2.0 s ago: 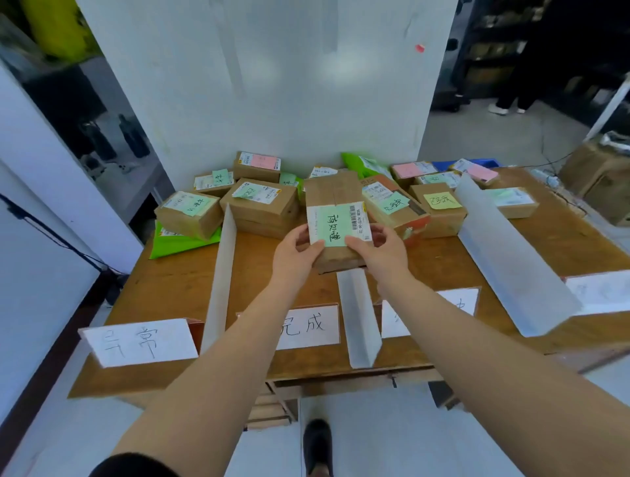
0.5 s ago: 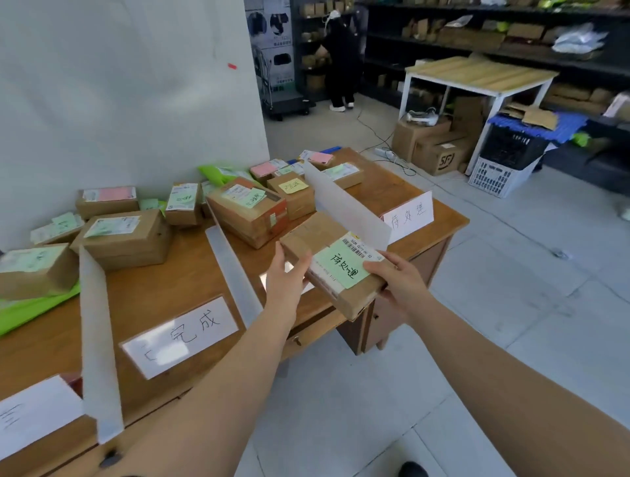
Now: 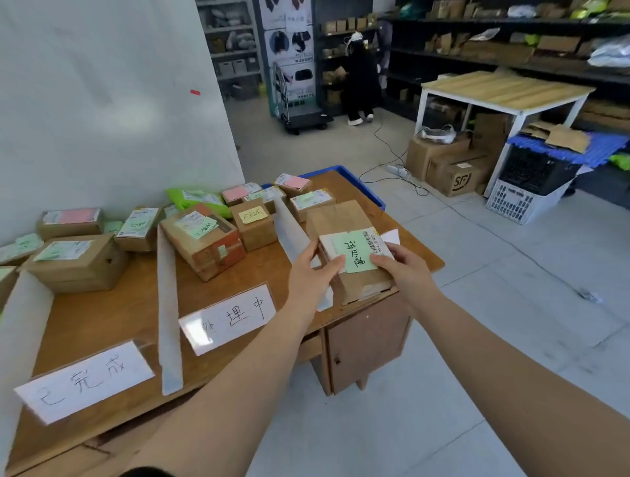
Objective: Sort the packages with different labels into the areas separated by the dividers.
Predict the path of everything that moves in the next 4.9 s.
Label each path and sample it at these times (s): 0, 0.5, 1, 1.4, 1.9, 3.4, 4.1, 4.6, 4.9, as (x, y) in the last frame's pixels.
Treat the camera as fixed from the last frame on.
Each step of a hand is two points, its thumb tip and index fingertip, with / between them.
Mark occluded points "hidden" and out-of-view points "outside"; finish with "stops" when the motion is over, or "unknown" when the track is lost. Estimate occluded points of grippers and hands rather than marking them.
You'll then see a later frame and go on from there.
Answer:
taped cardboard box with green 待处理 note: (349, 251) (352, 199) (335, 205) (338, 228) (333, 230) stops
small flat box with green 已完成 note: (311, 203) (311, 203) (311, 203) (311, 203) (311, 203) (320, 124) (266, 196) (173, 267) (96, 319)
left hand: (343, 255)/(327, 234) (346, 200)/(332, 194) (328, 208)/(324, 204) (329, 235)/(325, 232) (319, 211)/(306, 206) (316, 137)/(290, 132) (267, 203)/(253, 214) (159, 283)/(153, 292) (62, 347)/(65, 350)
right hand: (370, 253)/(373, 242) (364, 201)/(367, 194) (342, 209)/(345, 204) (345, 237)/(349, 230) (329, 212)/(337, 205) (326, 128)/(333, 112) (270, 203)/(266, 188) (185, 273)/(172, 249) (114, 321)/(102, 294)

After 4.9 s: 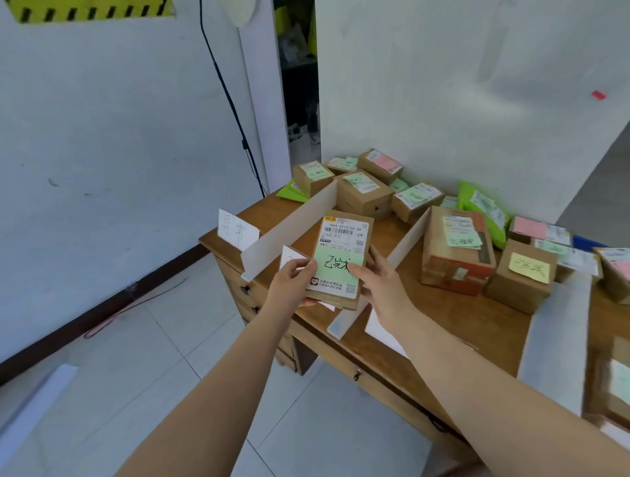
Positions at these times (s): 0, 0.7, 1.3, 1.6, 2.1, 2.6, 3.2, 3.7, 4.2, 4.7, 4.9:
small flat box with green 已完成 note: (340, 258) (322, 208) (331, 232) (323, 242) stops
large cardboard box with red stripe and green note: (459, 248) (459, 248) (459, 248) (459, 248) (459, 248) (450, 241) (458, 244) (453, 254) (457, 251) (450, 278) (448, 276)
left hand: (313, 258)/(313, 260) (306, 210)/(306, 205) (314, 231)/(321, 227) (310, 242)/(316, 239) (331, 226)/(337, 216) (416, 236)/(421, 219) (453, 248)/(446, 237) (455, 246)/(428, 237) (455, 248)/(439, 234) (442, 274)/(428, 259) (441, 272)/(429, 259)
right hand: (346, 268)/(355, 243) (326, 213)/(336, 203) (331, 238)/(342, 236) (324, 246)/(332, 245) (336, 229)/(358, 226) (424, 240)/(448, 230) (464, 256)/(483, 253) (468, 239)/(482, 247) (471, 250)/(493, 256) (460, 280)/(482, 287) (458, 280)/(481, 286)

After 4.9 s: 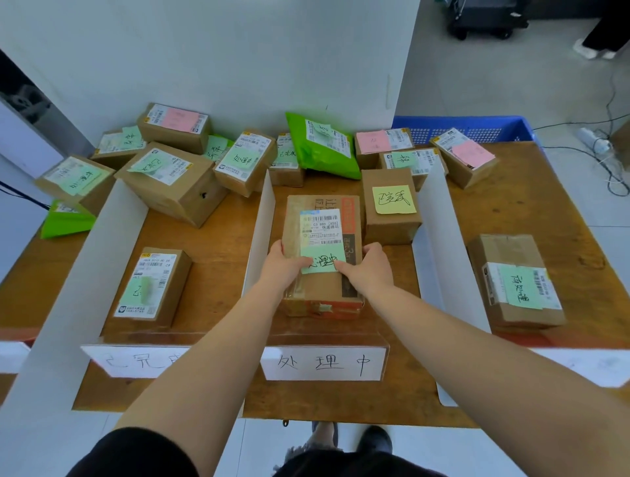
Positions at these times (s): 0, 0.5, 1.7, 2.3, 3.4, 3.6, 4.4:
cardboard box with yellow note: (391, 205) (388, 201) (376, 170) (276, 228) (145, 283) (169, 260) (198, 275)
left hand: (313, 257)/(293, 242) (378, 205)/(364, 180) (365, 196)/(346, 160) (257, 292)/(212, 233) (101, 334)/(69, 281) (132, 294)/(110, 250) (168, 299)/(167, 267)
right hand: (335, 260)/(359, 251) (384, 205)/(403, 197) (394, 184)/(404, 164) (299, 255)/(315, 212) (151, 306)/(179, 270) (175, 274)/(197, 251) (201, 293)/(220, 281)

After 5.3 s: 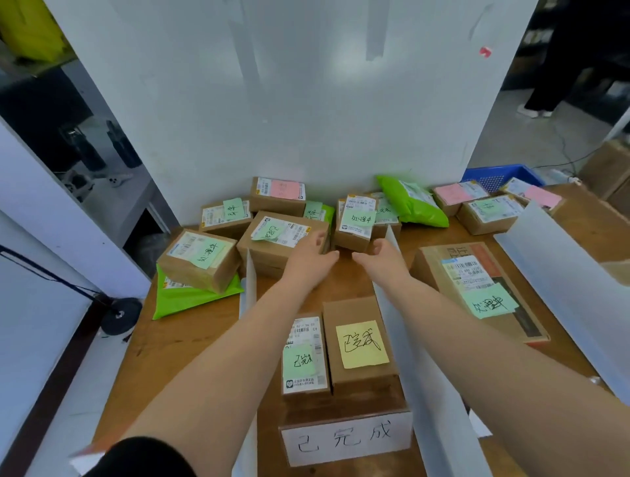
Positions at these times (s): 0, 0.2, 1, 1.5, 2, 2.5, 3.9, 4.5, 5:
small flat box with green 处理中 note: (355, 221) (356, 220) (353, 215) (366, 219) (398, 255) (607, 342) (520, 296) (525, 308) (528, 310)
left hand: (337, 249)/(325, 228) (341, 234)/(331, 219) (340, 221)/(335, 213) (346, 238)/(340, 226) (381, 296)/(369, 273) outside/(616, 387) (549, 325)/(528, 310) (554, 301)/(532, 292) (551, 217)/(525, 217)
right hand: (353, 251)/(371, 240) (356, 232)/(372, 230) (360, 222)/(369, 218) (375, 237)/(388, 226) (420, 295)/(435, 278) outside (566, 318)/(560, 305) (556, 308)/(545, 295) (572, 224)/(569, 206)

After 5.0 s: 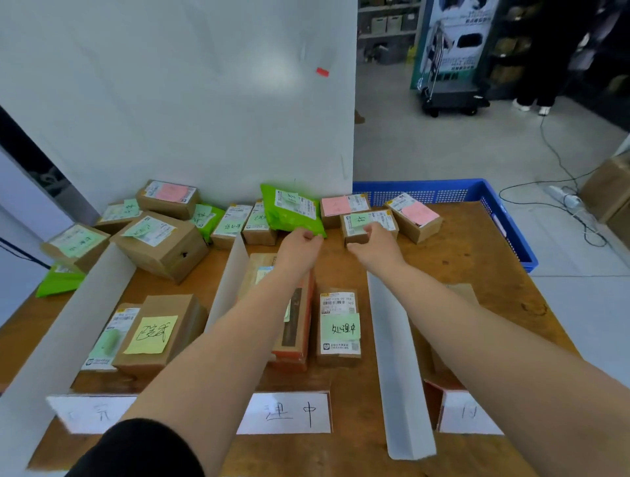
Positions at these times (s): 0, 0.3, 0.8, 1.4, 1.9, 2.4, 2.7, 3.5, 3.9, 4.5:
small flat box with green 异常 note: (369, 224) (369, 225) (378, 235) (372, 239) (352, 215) (272, 215) (170, 265) outside outside outside
left hand: (319, 232)/(312, 231) (335, 212)/(328, 211) (352, 218)/(349, 212) (348, 216)/(345, 217) (321, 208)/(322, 203) (233, 245)/(230, 232) (103, 329)/(96, 318) outside outside outside
right hand: (348, 241)/(364, 224) (347, 222)/(363, 217) (353, 228)/(365, 236) (362, 219)/(354, 228) (345, 219)/(353, 217) (272, 238)/(275, 226) (164, 300)/(175, 278) outside outside outside

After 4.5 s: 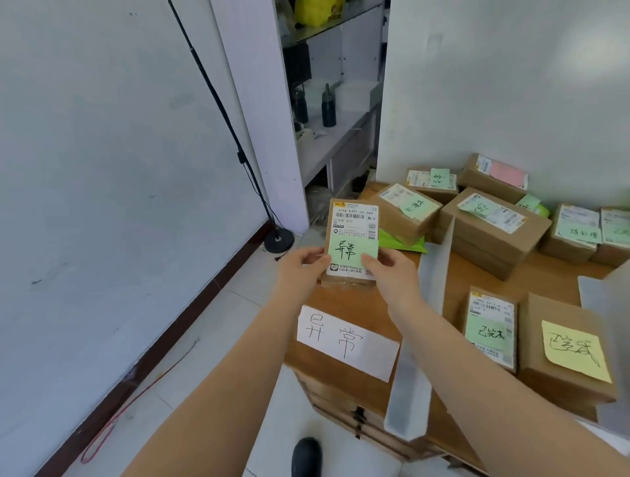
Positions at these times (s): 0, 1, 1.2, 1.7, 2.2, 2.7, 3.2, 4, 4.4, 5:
small flat box with green 异常 note: (351, 242) (345, 276) (348, 280) (348, 280) (348, 280) (348, 280) (348, 280) (348, 280) (348, 280) hidden
medium cardboard box with green 处理中 note: (406, 211) (406, 211) (406, 211) (400, 208) (396, 208) (407, 200) (474, 222) outside outside outside
left hand: (327, 255)/(326, 247) (329, 274)/(327, 271) (344, 248)/(342, 242) (400, 212)/(387, 212) (388, 203)/(386, 203) (389, 188)/(393, 181) (445, 202)/(453, 190) outside outside outside
right hand: (364, 254)/(368, 246) (350, 283)/(361, 283) (364, 258)/(387, 258) (410, 204)/(425, 193) (404, 204)/(421, 200) (419, 199)/(429, 205) (489, 230)/(506, 235) outside outside outside

